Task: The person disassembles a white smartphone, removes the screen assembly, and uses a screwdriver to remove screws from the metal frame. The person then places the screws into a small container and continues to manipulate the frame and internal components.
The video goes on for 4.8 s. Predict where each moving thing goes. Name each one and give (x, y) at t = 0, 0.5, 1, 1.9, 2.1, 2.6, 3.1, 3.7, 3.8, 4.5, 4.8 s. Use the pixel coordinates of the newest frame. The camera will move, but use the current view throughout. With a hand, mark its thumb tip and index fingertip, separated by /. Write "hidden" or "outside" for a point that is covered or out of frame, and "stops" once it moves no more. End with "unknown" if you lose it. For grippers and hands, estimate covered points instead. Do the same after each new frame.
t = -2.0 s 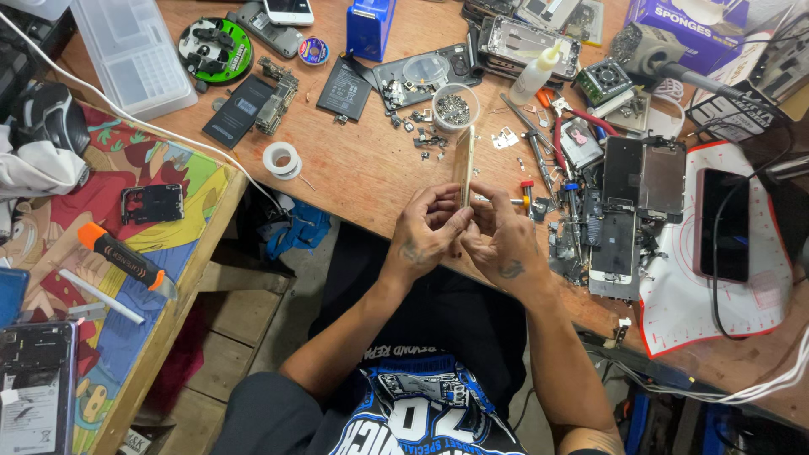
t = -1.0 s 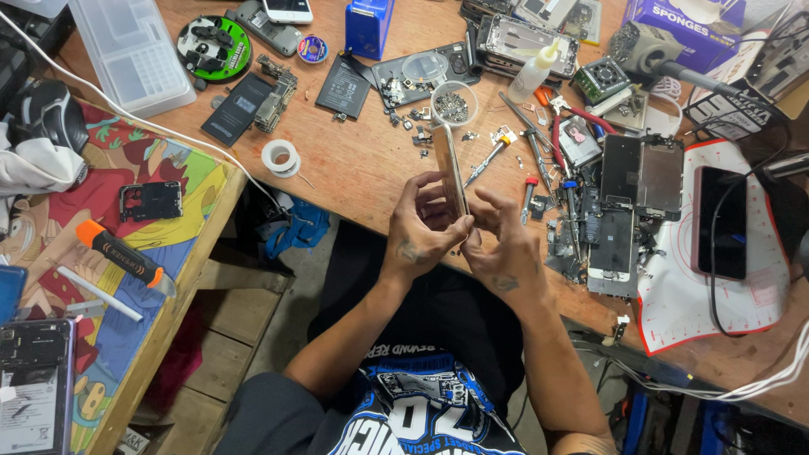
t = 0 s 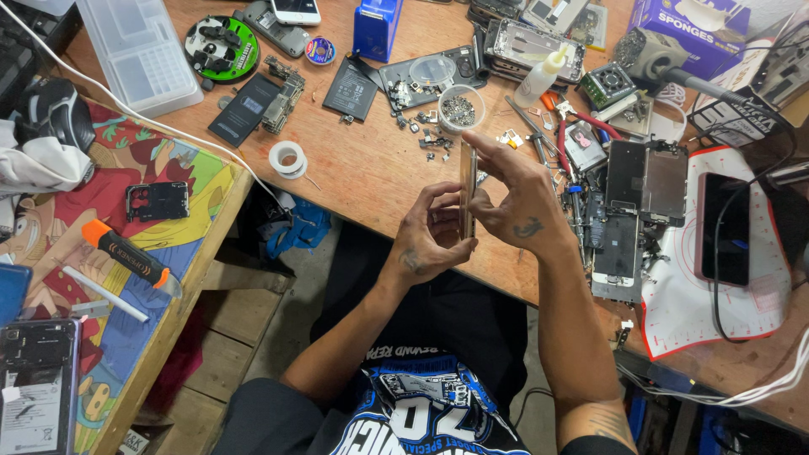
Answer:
white smartphone body with battery: (468, 190) (463, 191) (467, 196) (447, 193) (456, 194) (446, 184) (450, 190) (456, 188) (457, 189) (450, 211) (451, 211)
white phone screen assembly: (473, 190) (466, 191) (471, 196) (454, 191) (462, 193) (449, 182) (454, 189) (457, 187) (458, 188) (454, 208) (455, 208)
left hand: (475, 245)/(461, 187) (468, 241)/(457, 187) (469, 248)/(461, 190) (447, 232)/(447, 181) (454, 236)/(453, 187) (455, 231)/(445, 173) (459, 245)/(453, 177) (453, 240)/(458, 185) (458, 234)/(464, 194) (457, 247)/(455, 192) (459, 247)/(456, 198)
right hand: (480, 191)/(467, 128) (465, 183)/(465, 138) (484, 171)/(477, 144) (529, 369)/(543, 355) (465, 362)/(464, 349) (454, 249)/(474, 223) (456, 255)/(475, 220) (457, 246)/(491, 216) (459, 248)/(491, 216) (468, 259)/(477, 210) (470, 259)/(482, 205)

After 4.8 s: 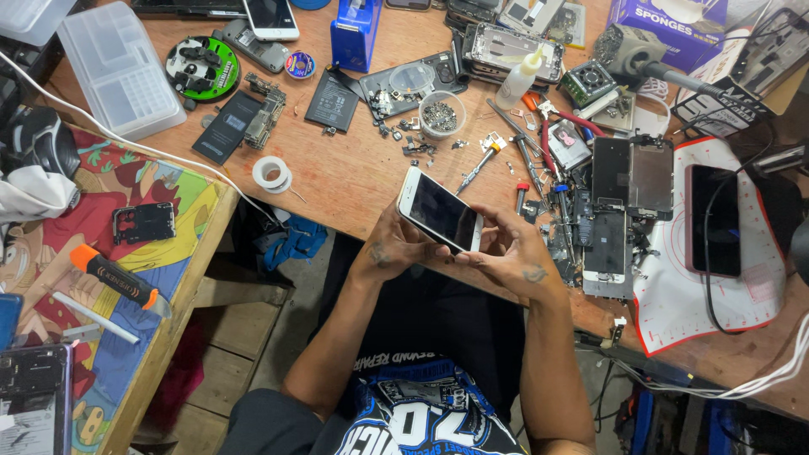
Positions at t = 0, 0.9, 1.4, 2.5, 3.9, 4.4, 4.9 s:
white smartphone body with battery: (437, 215) (441, 217) (447, 237) (463, 223) (461, 226) stops
white phone screen assembly: (441, 211) (447, 214) (449, 233) (463, 219) (412, 196) stops
left hand: (447, 251)/(442, 201) (426, 253)/(434, 197) (424, 263)/(410, 199) (435, 252)/(418, 181) (432, 244)/(427, 178) stops
right hand: (459, 261)/(469, 207) (465, 258)/(477, 210) (470, 273)/(484, 219) (485, 250)/(497, 187) (518, 213)/(524, 199) (485, 175)/(480, 198) (444, 174)/(454, 195)

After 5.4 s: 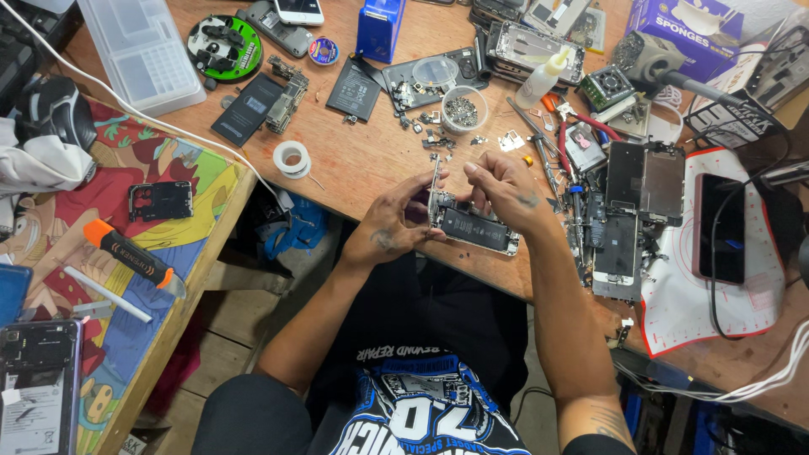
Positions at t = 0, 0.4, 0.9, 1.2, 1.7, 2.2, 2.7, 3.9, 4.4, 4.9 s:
right hand: (467, 163)/(473, 184) (458, 176)/(467, 194) (452, 170)/(466, 190) (466, 161)/(472, 179) (471, 171)/(476, 190) (459, 179)/(466, 199) (459, 177)/(467, 193) (465, 179)/(469, 190) (466, 168)/(469, 176) (475, 167)/(474, 174)

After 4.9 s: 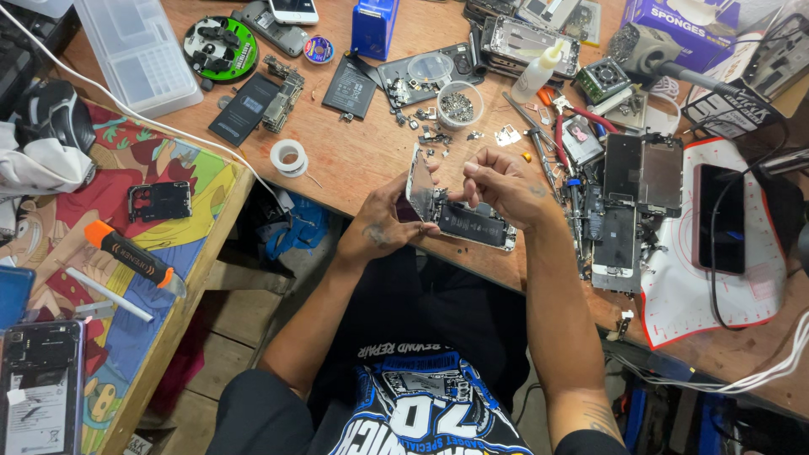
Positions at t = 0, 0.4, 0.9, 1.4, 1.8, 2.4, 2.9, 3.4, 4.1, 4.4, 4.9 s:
white smartphone body with battery: (473, 222) (474, 224) (472, 225) (472, 223) (472, 223) (472, 223) (472, 223) (472, 223) (458, 219) (435, 200) (393, 180)
white phone screen assembly: (420, 185) (422, 186) (417, 185) (413, 160) (406, 206) (386, 190) (377, 182) (380, 179) (365, 167) (353, 165) (342, 164)
left hand: (442, 236)/(434, 164) (442, 238)/(437, 168) (438, 236)/(434, 170) (385, 175)/(415, 202) (369, 193)/(384, 178) (372, 195)/(365, 156) (363, 181)/(357, 148) (367, 179)/(362, 147) (349, 171)/(345, 148) (338, 173)/(331, 148) (327, 173)/(314, 149)
right hand: (471, 163)/(471, 170) (466, 164)/(467, 171) (468, 161)/(470, 166) (474, 163)/(477, 126) (447, 209)/(449, 160) (421, 234)/(436, 204) (518, 339)/(547, 325) (479, 282)/(496, 257) (451, 248)/(475, 203) (418, 222)/(455, 189) (409, 181)/(420, 169)

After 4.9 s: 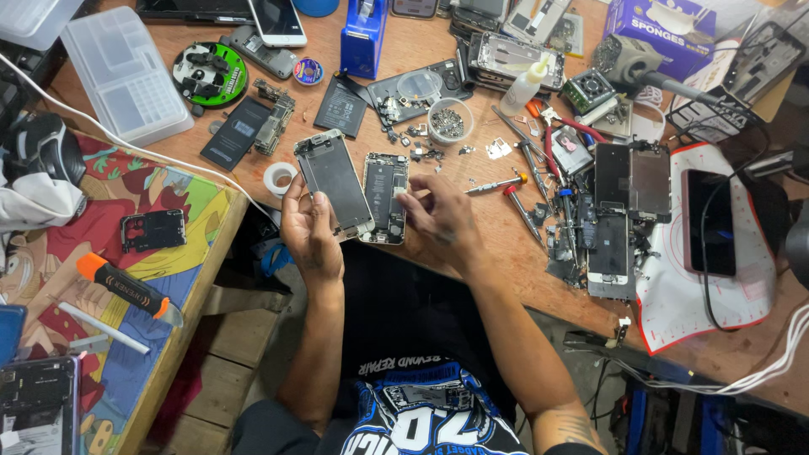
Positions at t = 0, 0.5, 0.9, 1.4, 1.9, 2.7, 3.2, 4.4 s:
white smartphone body with battery: (384, 198) (373, 185) stops
white phone screen assembly: (334, 185) (450, 212) (442, 191) (431, 179) (425, 168) (423, 167) (424, 166) (424, 127)
yellow-capped precision screwdriver: (497, 186) (496, 184) (502, 183) (523, 166) (518, 204) (516, 214) (517, 214) outside
left hand: (319, 194)/(306, 171) (436, 212)/(429, 184) (422, 190)/(425, 166) (410, 170)/(420, 164) (403, 159)/(414, 158) (402, 160)/(413, 156) (406, 161)/(411, 158) (415, 131)/(407, 123)
right hand: (401, 197)/(411, 184) (493, 196)/(493, 179) (492, 189)/(493, 179) (512, 172)/(517, 169) (487, 209)/(496, 201) (483, 215)/(491, 212) (485, 214)/(493, 212) (463, 6)/(472, 6)

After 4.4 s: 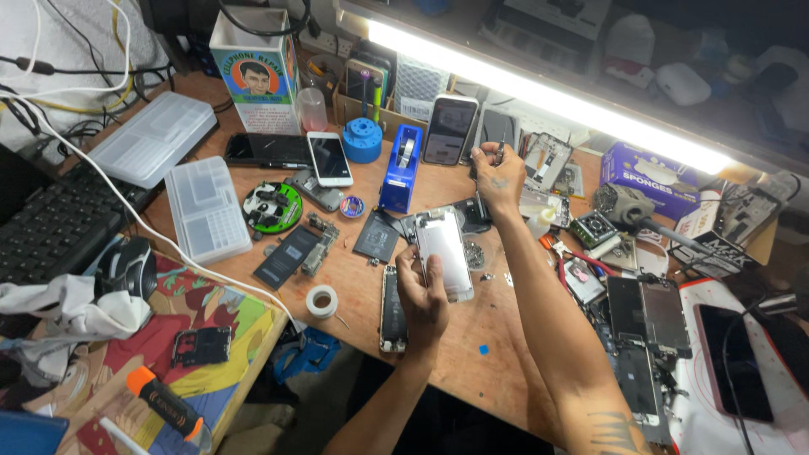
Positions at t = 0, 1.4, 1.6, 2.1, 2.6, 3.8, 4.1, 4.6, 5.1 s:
white phone screen assembly: (444, 254) (447, 260) (460, 283) (463, 302) (467, 309) (465, 305) (460, 303) stops
yellow-capped precision screwdriver: (498, 154) (501, 188) (519, 238) (531, 356) (534, 368) (528, 361) (516, 338) (586, 303) (532, 274)
left hand: (435, 259)/(427, 249) (439, 263)/(429, 253) (450, 286)/(442, 271) (462, 308)/(452, 283) (469, 318)/(452, 290) (468, 315)/(450, 288) (464, 312)/(446, 286) stops
right hand: (476, 151)/(484, 149) (483, 196)/(496, 176) (519, 248)/(516, 220) (520, 363)/(527, 351) (524, 373)/(534, 367) (519, 365)/(523, 353) (526, 363)/(532, 353) (582, 314)/(591, 302) (539, 290)/(535, 288)

